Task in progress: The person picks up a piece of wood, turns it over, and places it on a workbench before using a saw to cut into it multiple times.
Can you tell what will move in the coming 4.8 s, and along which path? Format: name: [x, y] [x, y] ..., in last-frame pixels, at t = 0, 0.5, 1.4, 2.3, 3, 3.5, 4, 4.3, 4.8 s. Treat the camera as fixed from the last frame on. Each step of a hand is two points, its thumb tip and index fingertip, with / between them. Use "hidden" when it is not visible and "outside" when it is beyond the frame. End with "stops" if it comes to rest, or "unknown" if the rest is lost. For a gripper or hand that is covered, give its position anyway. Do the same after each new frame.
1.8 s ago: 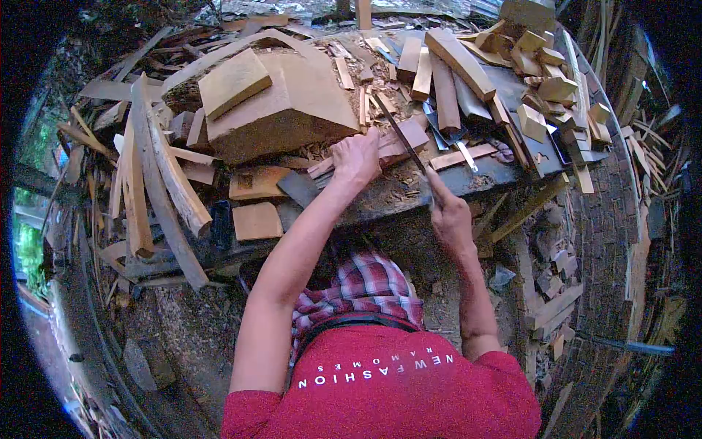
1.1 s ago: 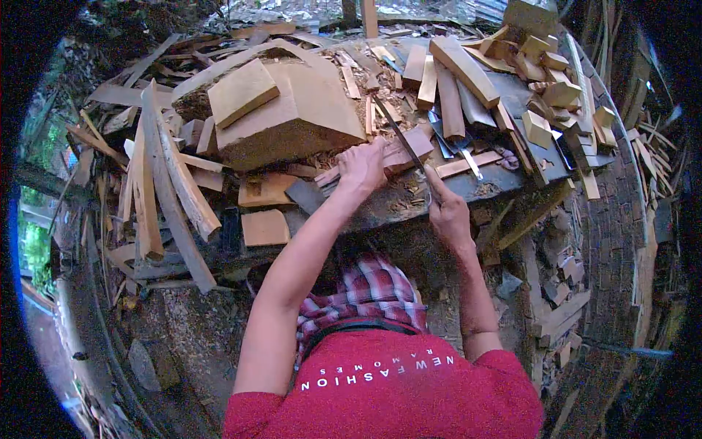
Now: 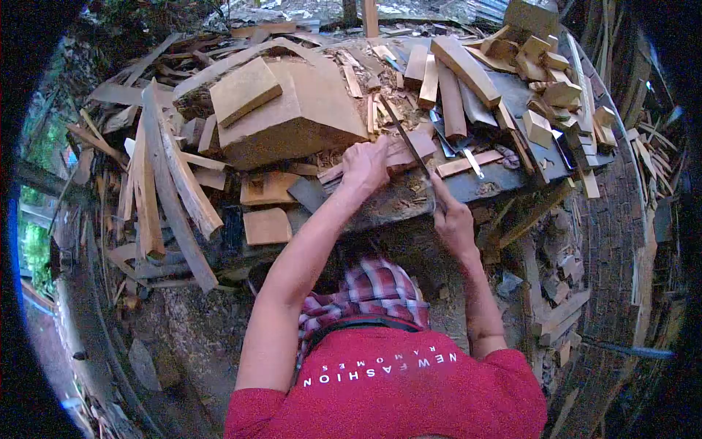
hand saw: [412, 150] [413, 150] [414, 152] [426, 174] [411, 149] [409, 149] [416, 164] [410, 148] [412, 153]
right hand: [439, 204]/[435, 174] [438, 201]/[435, 171] [440, 205]/[435, 173] [450, 227]/[450, 195] [436, 198]/[432, 168] [435, 202]/[432, 172] [439, 220]/[436, 187] [434, 203]/[429, 167] [438, 209]/[435, 179]

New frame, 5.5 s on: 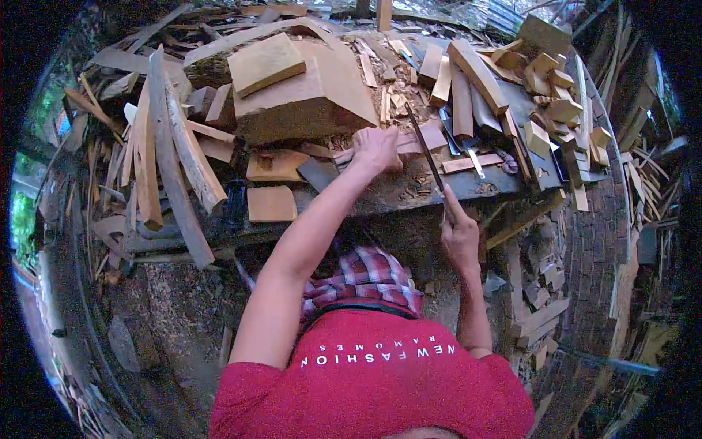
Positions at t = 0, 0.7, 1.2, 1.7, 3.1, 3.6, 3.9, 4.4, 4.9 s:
hand saw: [430, 160] [419, 133] [420, 138] [422, 137] [425, 145] [426, 149] [434, 167] stops
right hand: [447, 219]/[447, 186] [436, 187]/[437, 155] [440, 188]/[438, 156] [438, 188]/[440, 158] [440, 195]/[442, 165] [439, 197]/[441, 168] [444, 219]/[450, 189] stops

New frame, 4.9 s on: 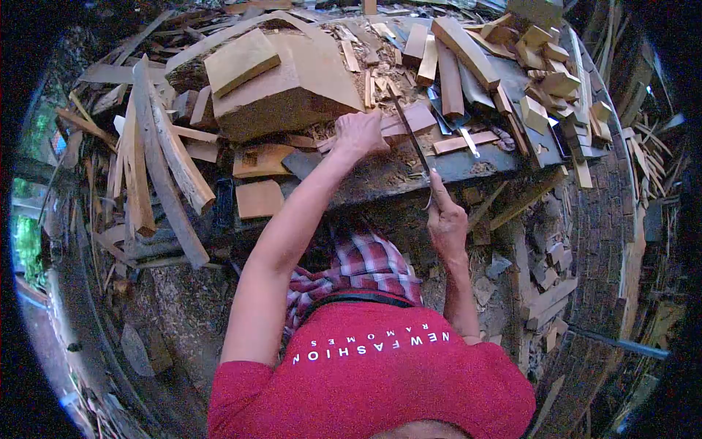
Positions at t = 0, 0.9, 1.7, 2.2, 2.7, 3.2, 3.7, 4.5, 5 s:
hand saw: [416, 146] [416, 141] [409, 118] [407, 115] [407, 117] [410, 117] [409, 118] [422, 144] [417, 140]
left hand: [385, 148]/[372, 124] [369, 158]/[357, 130] [369, 157]/[357, 129] [367, 155]/[355, 130] [368, 155]/[358, 129] stops
right hand: [435, 200]/[435, 172] [434, 200]/[435, 167] [428, 166]/[423, 135] [426, 160]/[422, 130] [427, 166]/[422, 136] [430, 167]/[427, 134] [431, 166]/[425, 135] [440, 199]/[440, 168] [439, 192]/[434, 158]

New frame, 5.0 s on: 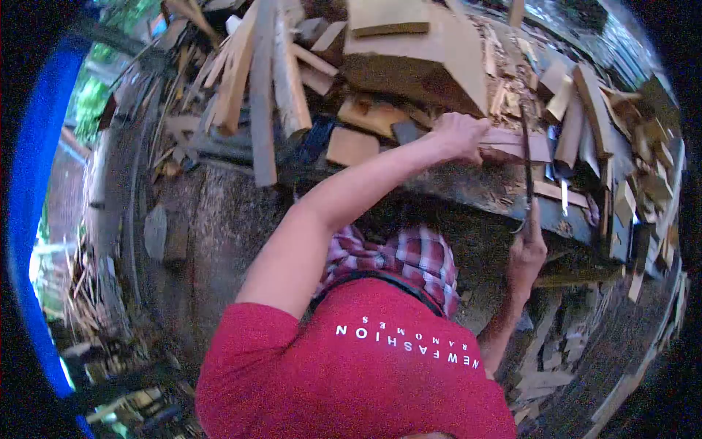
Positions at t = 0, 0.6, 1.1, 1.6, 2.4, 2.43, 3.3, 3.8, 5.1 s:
hand saw: [528, 170] [528, 167] [529, 177] [535, 178] [529, 153] [530, 154] [528, 146] [524, 144] [537, 175]
long reddish wood block: [503, 145] [503, 141] [510, 141] [515, 143] [505, 138] [505, 138] [501, 126] [498, 128] [500, 135]
left hand: [478, 165]/[477, 132] [482, 163]/[480, 134] [480, 163]/[482, 130] [479, 161]/[482, 129] [471, 153]/[480, 118] [470, 152]/[481, 116] [469, 137]/[483, 103] [463, 147]/[478, 106] [466, 147]/[481, 112]
right hand: [523, 229]/[535, 196] [523, 225]/[534, 194] [519, 234]/[535, 202] [521, 238]/[537, 205] [513, 202]/[531, 167] [512, 204]/[531, 169] [509, 185]/[519, 170] [510, 186]/[516, 173] [503, 232]/[513, 219]

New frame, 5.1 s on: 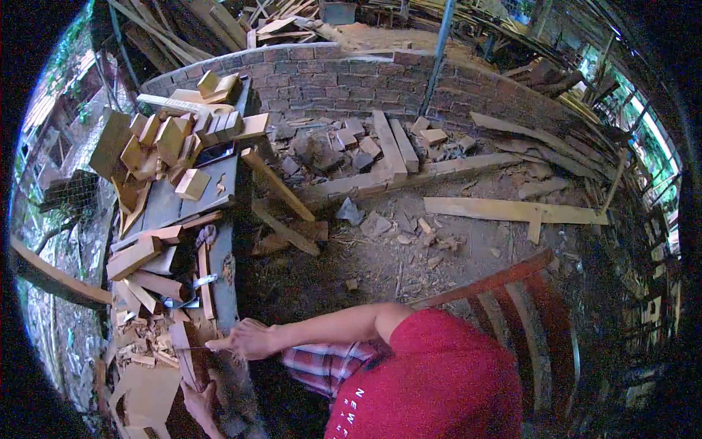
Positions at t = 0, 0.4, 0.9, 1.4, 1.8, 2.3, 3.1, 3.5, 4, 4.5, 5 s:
hand saw: [192, 348] [191, 348] [186, 349] [186, 349] [176, 350] [173, 352] [187, 349] [178, 350] stops
right hand: [246, 358]/[234, 348] [235, 350]/[200, 345] [228, 350]/[210, 347] [224, 349]/[199, 344] [209, 348]/[186, 344] [205, 346]/[186, 342] [227, 343]/[202, 340] [220, 344]/[195, 342] [211, 343]/[188, 342] stops

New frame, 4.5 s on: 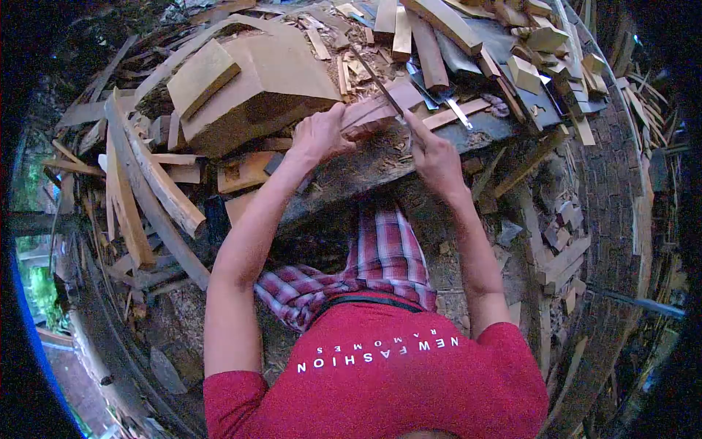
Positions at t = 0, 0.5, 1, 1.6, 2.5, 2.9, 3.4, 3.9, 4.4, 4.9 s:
hand saw: [386, 94] [387, 93] [389, 99] [398, 111] [385, 94] [392, 102] [397, 107] [397, 105] [400, 111] [401, 111]
right hand: [417, 143]/[409, 113] [415, 145]/[409, 115] [420, 151]/[412, 119] [426, 162]/[420, 129] [414, 144]/[406, 108] [422, 156]/[412, 120] [424, 157]/[417, 125] [423, 154]/[419, 121] [426, 163]/[420, 129] [429, 163]/[424, 129]

